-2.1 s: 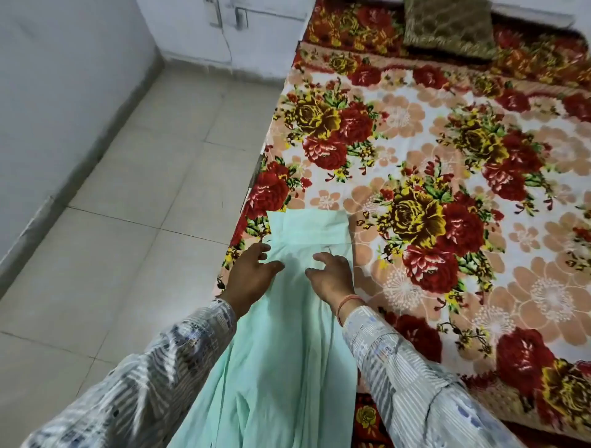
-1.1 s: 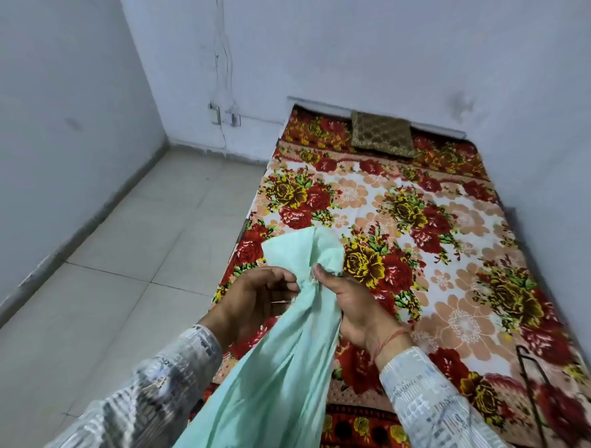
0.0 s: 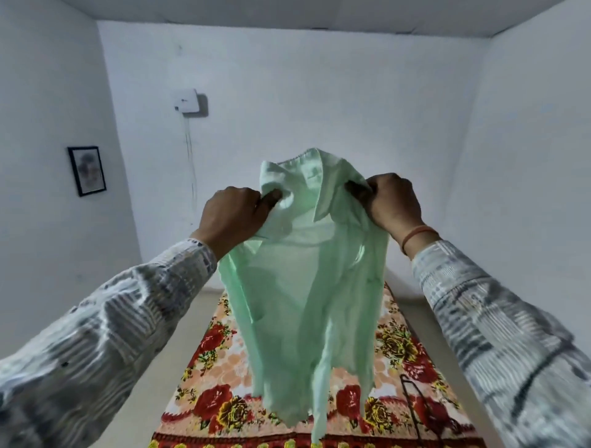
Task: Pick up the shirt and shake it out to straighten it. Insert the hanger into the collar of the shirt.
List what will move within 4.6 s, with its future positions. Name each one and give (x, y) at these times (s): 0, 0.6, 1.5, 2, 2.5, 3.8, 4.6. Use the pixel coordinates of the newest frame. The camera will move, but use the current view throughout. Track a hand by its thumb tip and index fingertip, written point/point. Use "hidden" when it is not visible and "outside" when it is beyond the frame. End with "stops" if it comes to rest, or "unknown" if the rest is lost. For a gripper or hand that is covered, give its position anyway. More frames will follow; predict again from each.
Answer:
mint green shirt: (305, 282) (264, 341) (270, 375) (233, 415) (292, 344) (305, 344) (345, 348)
left hand: (274, 189)/(247, 220) (255, 184)/(261, 204) (263, 230)/(236, 225) (253, 236)/(262, 218) (285, 280)/(275, 279) (303, 361)/(302, 351) (394, 394)/(392, 387)
right hand: (349, 182)/(371, 206) (368, 186)/(383, 215) (349, 212)/(377, 231) (372, 225)/(364, 232) (340, 273)/(341, 274) (319, 355)/(320, 345) (415, 409)/(421, 407)

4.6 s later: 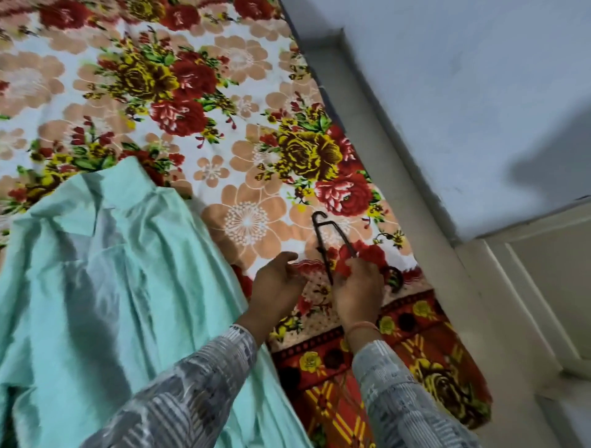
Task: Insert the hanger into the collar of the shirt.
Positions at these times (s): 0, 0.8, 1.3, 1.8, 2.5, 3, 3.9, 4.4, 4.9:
mint green shirt: (115, 323) (115, 323) (55, 322) outside outside outside outside outside outside
black plastic hanger: (344, 263) (279, 244) (197, 245) (173, 237) (146, 240) (116, 228) (76, 240) (121, 239) (115, 205)
left hand: (305, 278)/(301, 259) (262, 252)/(261, 255) (56, 267)/(52, 263) (50, 255)/(43, 233) (35, 239)/(41, 228) outside outside (61, 195)/(47, 193) (66, 240)/(51, 230)
right hand: (341, 281)/(351, 272) (279, 253)/(297, 240) (168, 234)/(188, 214) (131, 229)/(149, 211) (84, 228)/(90, 210) (60, 214)/(58, 215) (134, 193)/(131, 200) (96, 225)/(107, 221) (105, 219)/(102, 210)

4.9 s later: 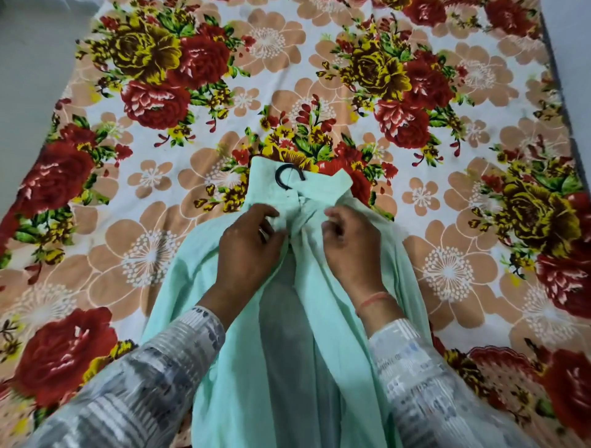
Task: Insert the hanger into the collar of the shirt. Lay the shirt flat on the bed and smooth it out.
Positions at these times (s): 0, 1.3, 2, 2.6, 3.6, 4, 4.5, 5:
mint green shirt: (291, 337) (320, 395) (320, 418) outside outside outside outside outside
left hand: (284, 231)/(276, 216) (358, 396)/(332, 382) outside outside outside outside outside outside
right hand: (325, 223)/(323, 211) (414, 384)/(413, 391) (459, 440)/(471, 437) outside outside outside outside outside

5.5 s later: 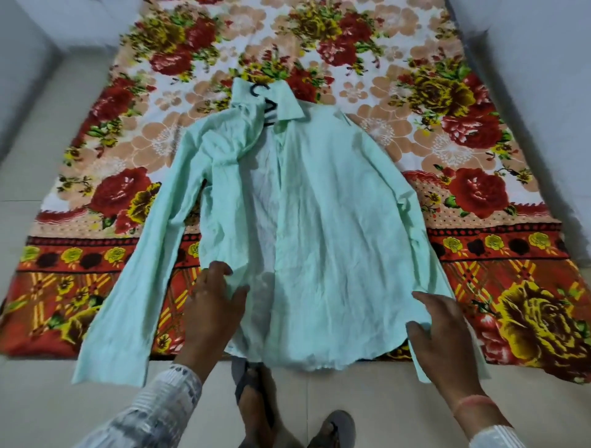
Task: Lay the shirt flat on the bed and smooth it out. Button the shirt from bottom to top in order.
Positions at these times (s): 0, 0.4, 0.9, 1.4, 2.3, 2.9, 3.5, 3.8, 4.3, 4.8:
mint green shirt: (286, 231) (278, 229) (270, 222) (255, 218) (234, 214) (261, 227) (255, 201) (256, 197) (248, 181) (249, 177)
left hand: (249, 289)/(227, 276) (186, 307)/(185, 272) (156, 332)/(149, 292) (154, 283)/(157, 276) (110, 274)/(118, 279) (115, 315)/(106, 290) (143, 186)/(143, 181) (116, 176)/(118, 167) (237, 142)/(240, 131) (252, 149)/(247, 144)
right hand: (414, 323)/(417, 297) (293, 294)/(294, 268) (249, 280)/(261, 267) (178, 258)/(168, 255) (193, 252)/(197, 249) (252, 312)/(271, 322) (245, 285)/(266, 281) (264, 269)/(283, 269) (257, 125)/(266, 132) (267, 139)/(266, 141)

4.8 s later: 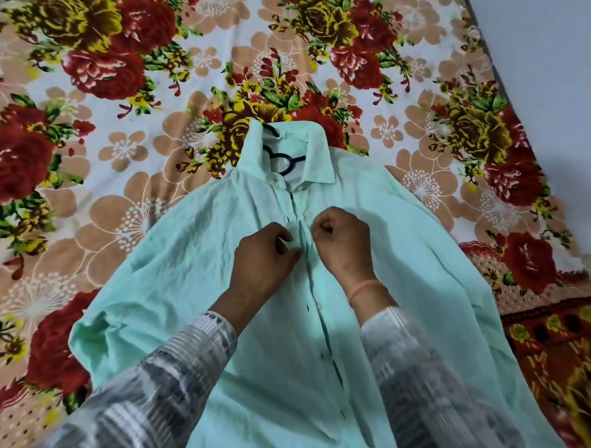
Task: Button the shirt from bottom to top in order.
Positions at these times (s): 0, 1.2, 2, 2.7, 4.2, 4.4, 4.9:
mint green shirt: (305, 296) (332, 359) (335, 381) (340, 382) (341, 376) (346, 380) (331, 361)
left hand: (301, 251)/(291, 243) outside outside outside outside outside (327, 438)/(321, 430)
right hand: (316, 232)/(315, 235) outside outside outside outside outside (347, 432)/(343, 428)

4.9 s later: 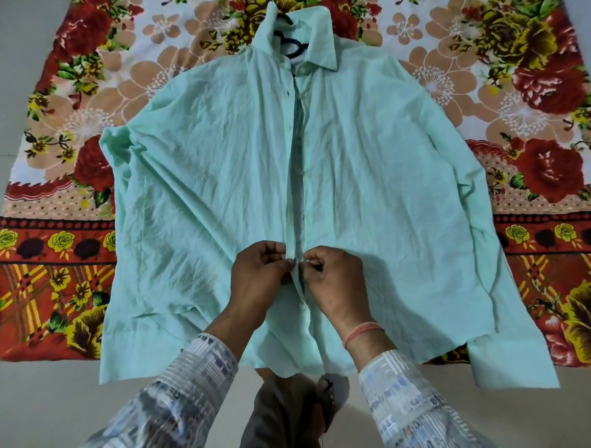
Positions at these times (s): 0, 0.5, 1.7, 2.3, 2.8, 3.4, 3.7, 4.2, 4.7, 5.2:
mint green shirt: (300, 199) (296, 201) (301, 200) (299, 199) (296, 193) (298, 193) (303, 193) (304, 180) (301, 181) (296, 177)
left hand: (287, 265)/(282, 256) (289, 263)/(284, 255) (304, 266)/(296, 255) (300, 219)/(288, 214) (290, 212)/(292, 203) (294, 212)/(290, 203) (300, 216)/(295, 204) (302, 172)/(291, 171) (290, 171)/(284, 157) (287, 173)/(285, 159)
right hand: (305, 261)/(302, 259) (301, 258)/(298, 262) (309, 258)/(314, 248) (310, 233)/(305, 232) (302, 210)/(301, 217) (307, 209)/(299, 210) (308, 206)/(310, 193) (310, 194)/(307, 203) (304, 171)/(299, 166) (300, 167)/(297, 168)

